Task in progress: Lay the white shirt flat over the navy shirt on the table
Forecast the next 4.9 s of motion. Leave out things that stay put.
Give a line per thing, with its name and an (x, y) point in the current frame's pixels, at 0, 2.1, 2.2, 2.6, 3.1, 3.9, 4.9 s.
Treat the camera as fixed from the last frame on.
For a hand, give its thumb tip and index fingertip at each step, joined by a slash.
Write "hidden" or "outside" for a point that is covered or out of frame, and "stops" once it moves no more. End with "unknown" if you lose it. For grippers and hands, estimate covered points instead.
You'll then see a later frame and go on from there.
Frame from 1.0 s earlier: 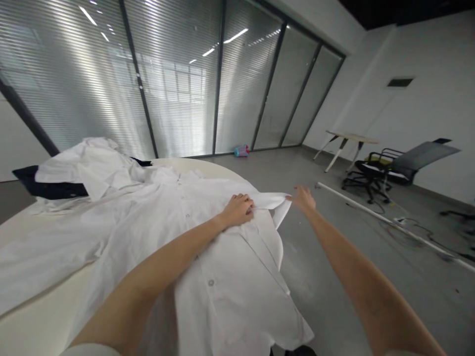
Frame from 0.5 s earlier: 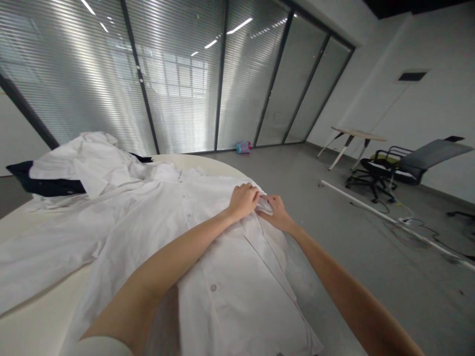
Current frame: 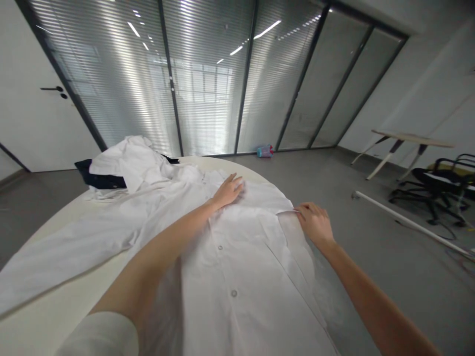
white long-sleeved shirt: (221, 247) outside stops
white short-sleeved shirt: (134, 161) hidden hidden outside outside (77, 322) hidden
right hand: (299, 213)/(293, 212) (228, 240)/(226, 223) (223, 242)/(221, 228) (151, 274)/(151, 263) (121, 289)/(127, 251) (208, 201)/(206, 199) outside

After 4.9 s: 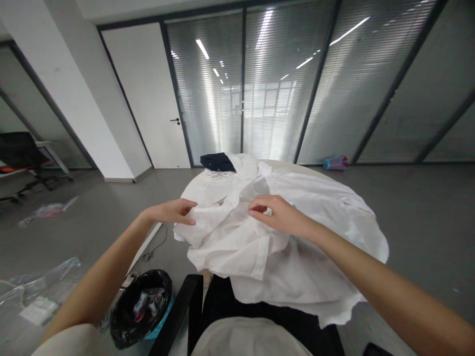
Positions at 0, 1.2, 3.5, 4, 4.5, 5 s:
white short-sleeved shirt: (230, 227) (290, 216) (260, 157) (266, 237) (266, 232) (268, 230)
left hand: (197, 221)/(201, 218) (259, 178)/(270, 168) unknown
right hand: (248, 214)/(246, 218) (340, 247)/(314, 220) unknown

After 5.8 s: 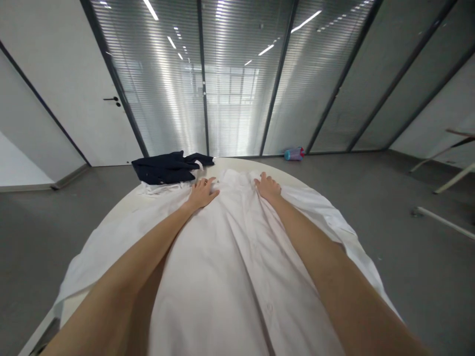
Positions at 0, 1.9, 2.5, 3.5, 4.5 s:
white short-sleeved shirt: (230, 262) (262, 275) outside outside (274, 344)
left hand: (218, 191)/(215, 179) outside unknown
right hand: (255, 180)/(262, 176) (367, 251)/(378, 263) unknown

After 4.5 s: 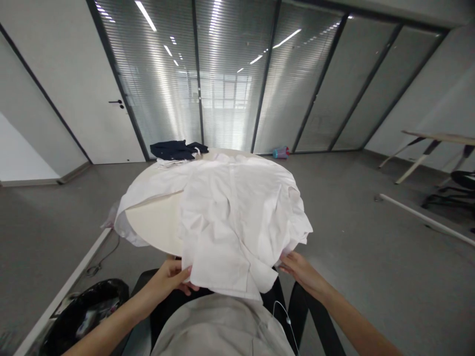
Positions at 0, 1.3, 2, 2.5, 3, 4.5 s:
white short-sleeved shirt: (237, 218) (242, 221) (238, 218) (236, 218) (236, 221) (214, 215)
left hand: (194, 264)/(197, 278) (179, 280)/(186, 282) (217, 308)/(206, 276) (199, 274)/(194, 261) (192, 268)/(178, 259) (174, 179)/(175, 169)
right hand: (276, 252)/(271, 250) (307, 260)/(308, 248) (260, 322)/(256, 324) (238, 326)/(235, 293) (243, 317)/(247, 285) (234, 196)/(229, 198)

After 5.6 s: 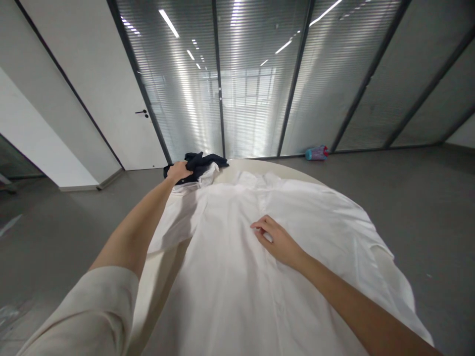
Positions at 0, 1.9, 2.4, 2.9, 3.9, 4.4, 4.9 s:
navy shirt: (196, 165) (304, 308) (308, 307) (280, 324) outside outside outside
left hand: (192, 171)/(187, 164) (236, 277)/(230, 252) (196, 259)/(199, 233) (151, 299)/(159, 266) outside outside (337, 317)/(337, 306)
right hand: (257, 232)/(250, 230) (437, 336)/(396, 296) (454, 335)/(426, 313) (440, 336)/(424, 328) outside unknown

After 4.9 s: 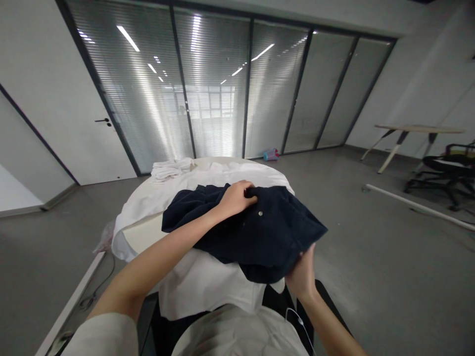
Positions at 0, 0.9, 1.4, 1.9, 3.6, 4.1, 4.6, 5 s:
navy shirt: (249, 229) (249, 113) (249, 109) (233, 248) (231, 215) stops
left hand: (255, 197)/(256, 195) (221, 114)/(200, 81) unknown

